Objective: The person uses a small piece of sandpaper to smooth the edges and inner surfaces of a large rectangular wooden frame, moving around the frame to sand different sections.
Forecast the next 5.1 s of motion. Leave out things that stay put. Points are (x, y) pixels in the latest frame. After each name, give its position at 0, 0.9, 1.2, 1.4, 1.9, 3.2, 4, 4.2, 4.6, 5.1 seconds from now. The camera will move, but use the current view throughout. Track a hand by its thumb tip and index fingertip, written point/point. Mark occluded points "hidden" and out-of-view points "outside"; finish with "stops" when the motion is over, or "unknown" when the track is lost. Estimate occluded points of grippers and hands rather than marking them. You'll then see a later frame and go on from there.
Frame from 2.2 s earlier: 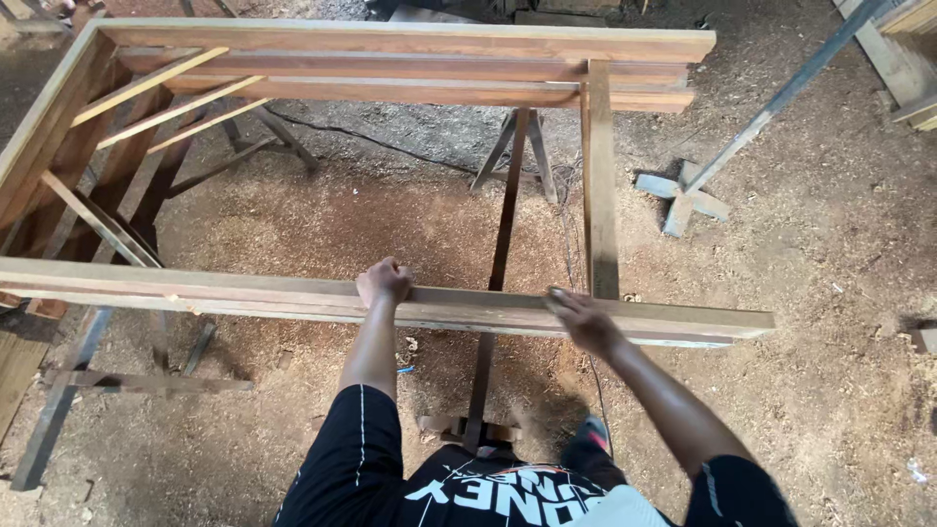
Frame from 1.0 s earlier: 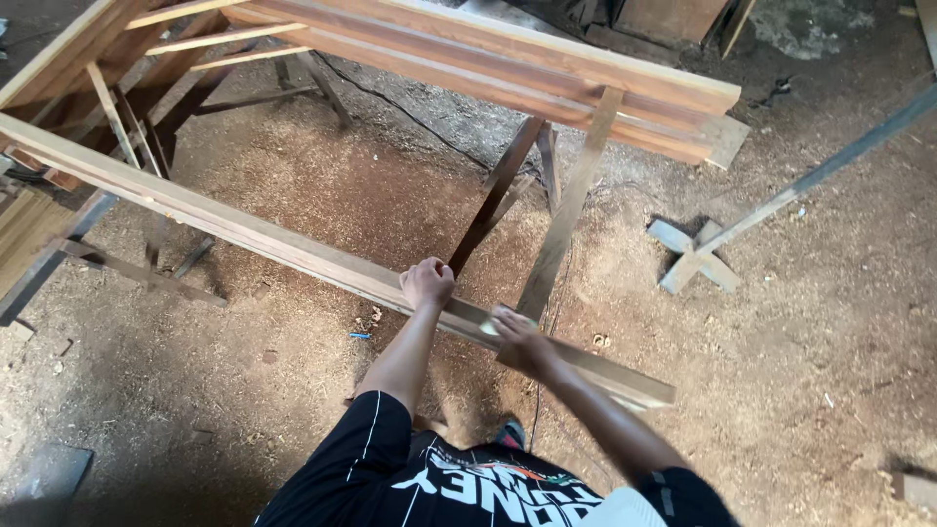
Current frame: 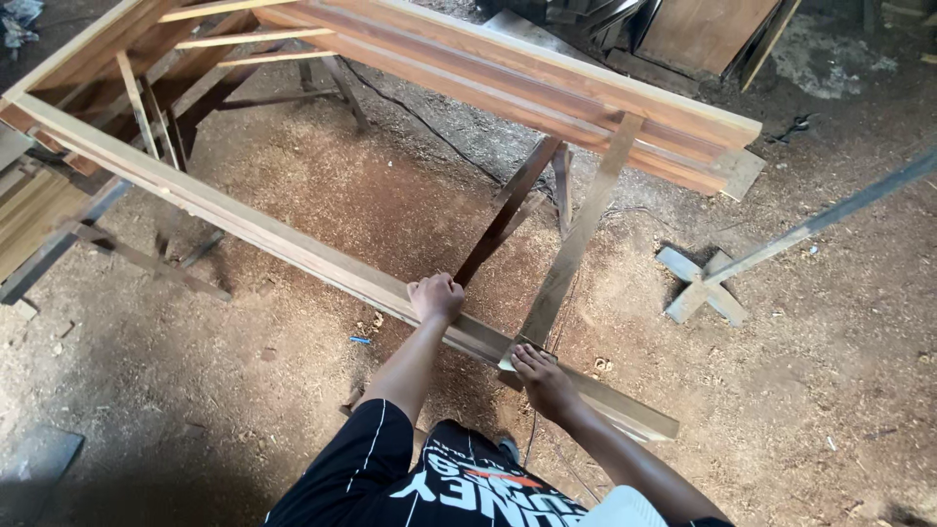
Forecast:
small pale green piece of sandpaper: (515, 356) (481, 324) (529, 370) (495, 342) (542, 370) (543, 371) (563, 373) (618, 403) (556, 364) (582, 389)
left hand: (453, 285)/(452, 293) (451, 289)/(450, 293) (454, 288)/(452, 291) (454, 289)/(452, 295) (503, 320)/(484, 293) (535, 362)/(469, 315) (521, 384)/(479, 338) (486, 488)/(459, 448) (471, 493)/(445, 458) (527, 422)/(503, 390)
right hand: (516, 372)/(507, 348) (487, 345)/(480, 325) (534, 386)/(523, 362) (504, 361)/(496, 337) (549, 385)/(540, 366) (560, 383)/(543, 366) (576, 396)/(562, 377) (615, 419)/(608, 395) (560, 385)/(554, 364) (596, 414)/(578, 392)

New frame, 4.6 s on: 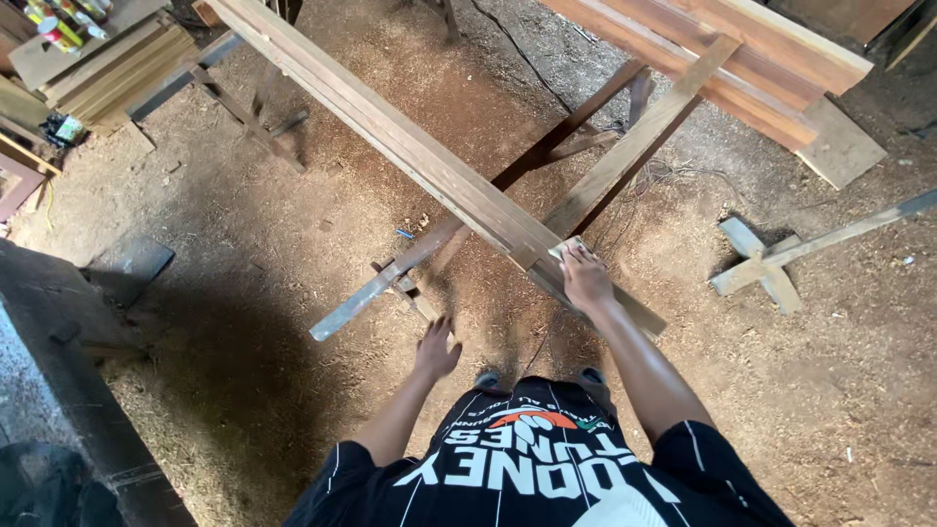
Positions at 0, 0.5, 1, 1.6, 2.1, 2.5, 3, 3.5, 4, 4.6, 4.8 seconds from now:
small pale green piece of sandpaper: (567, 250) (585, 276) (607, 303) (604, 300) (609, 305) (611, 306) (565, 263) (626, 312) (560, 249) (698, 274) (777, 248)
left hand: (462, 344)/(448, 311) (525, 291)/(512, 259) (572, 272)/(546, 246) (589, 276)/(546, 245) (588, 275)/(547, 250) (576, 270)/(547, 247) (556, 263)/(543, 247) (557, 265)/(547, 243) (564, 239)/(548, 235) (657, 261)/(633, 240) (719, 251)/(700, 225)
right hand: (565, 268)/(566, 252) (591, 300)/(581, 279) (624, 316)/(608, 306) (620, 314)/(600, 305) (626, 319)/(605, 307) (629, 321)/(608, 306) (575, 281)/(558, 267) (633, 326)/(618, 311) (563, 276)/(550, 260) (710, 288)/(694, 276) (786, 262)/(766, 246)

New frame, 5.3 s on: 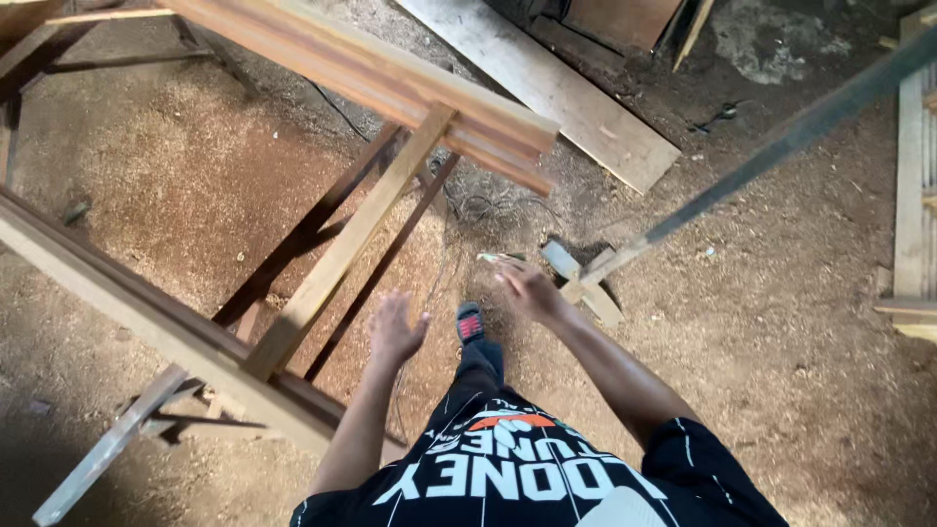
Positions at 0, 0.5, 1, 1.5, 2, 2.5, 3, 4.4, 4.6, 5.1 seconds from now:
small pale green piece of sandpaper: (495, 259) (550, 125) (526, 112) (519, 107) (511, 120) (500, 110) (481, 96) (480, 71) (452, 51) (435, 46)
left hand: (426, 315)/(405, 291) (479, 192)/(466, 165) (518, 158)/(517, 123) (511, 127)/(514, 118) (489, 130)/(501, 107) (432, 155)/(395, 151) (435, 164)/(394, 154) (533, 110)/(503, 127) stops
right hand: (499, 276)/(494, 265) (542, 135)/(540, 132) (525, 138)/(522, 127) (538, 120)/(523, 117) (527, 118)/(512, 118) (511, 122)/(503, 112) (491, 114)/(485, 104) (487, 64)/(480, 80) (472, 56)/(461, 68) (454, 51)/(446, 69)

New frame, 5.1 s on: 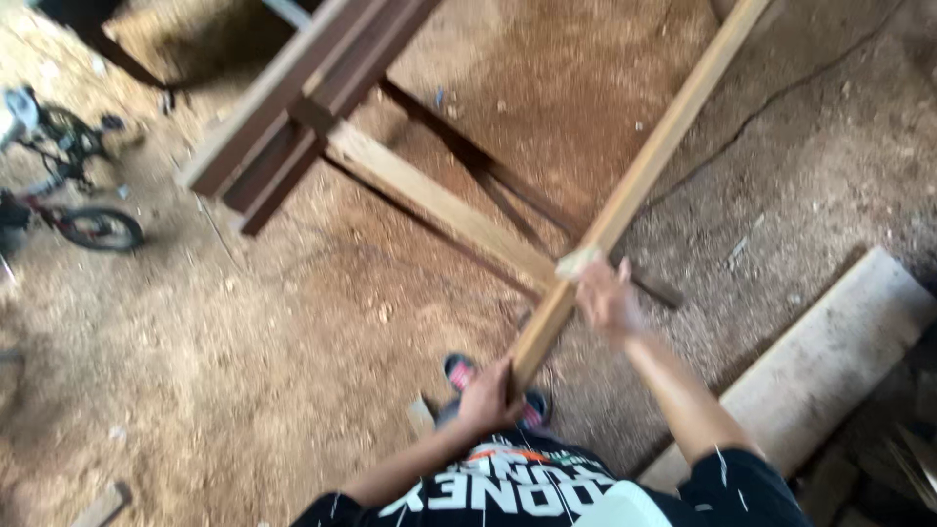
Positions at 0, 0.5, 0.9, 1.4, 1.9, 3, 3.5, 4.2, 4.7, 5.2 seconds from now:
small pale green piece of sandpaper: (580, 263) (594, 238) (574, 276) (579, 281) (572, 290) (540, 347) (549, 339) (506, 394) (569, 293) (630, 228)
left hand: (519, 398)/(505, 353) (519, 405)/(506, 355) (525, 368)/(494, 334) (503, 352)/(471, 347) (487, 353)/(483, 357) (481, 434)/(474, 412) (477, 415)/(483, 398) (464, 399)/(457, 388) (516, 360)/(515, 350) (533, 316)/(523, 309)
right hand: (568, 287)/(555, 277) (589, 263)/(571, 249) (581, 296)/(567, 291) (575, 307)/(568, 300) (569, 316)/(574, 319) (530, 372)/(519, 365) (546, 364)/(538, 369) (516, 416)/(505, 406) (561, 318)/(562, 320) (615, 250)/(608, 256)

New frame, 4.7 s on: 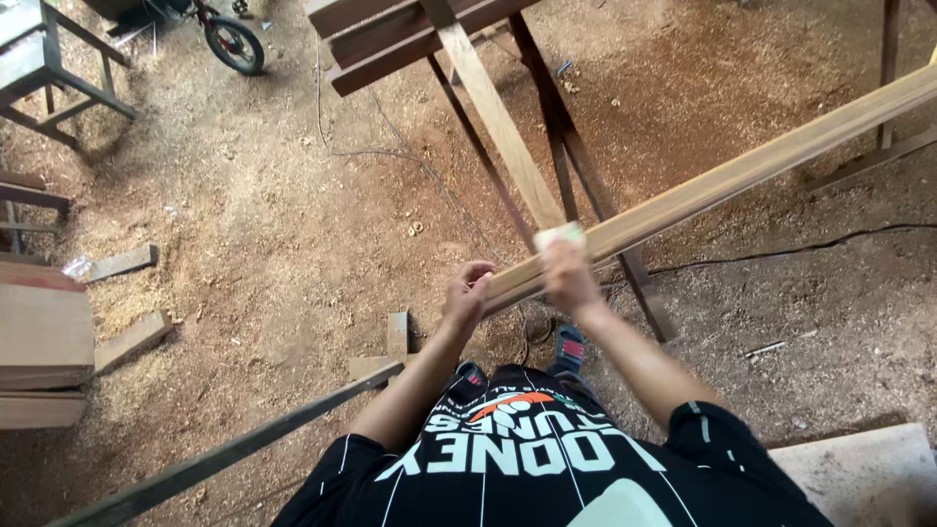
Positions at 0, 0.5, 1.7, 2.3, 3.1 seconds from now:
small pale green piece of sandpaper: (559, 240) (644, 211) (687, 181) (683, 178) (630, 208)
left hand: (487, 278)/(490, 270) (521, 250)/(517, 243) (535, 249)/(525, 257) stops
right hand: (541, 256)/(542, 262) (621, 223)/(612, 228) (673, 194)/(667, 198) (672, 189)/(665, 203) (636, 221)/(626, 225)

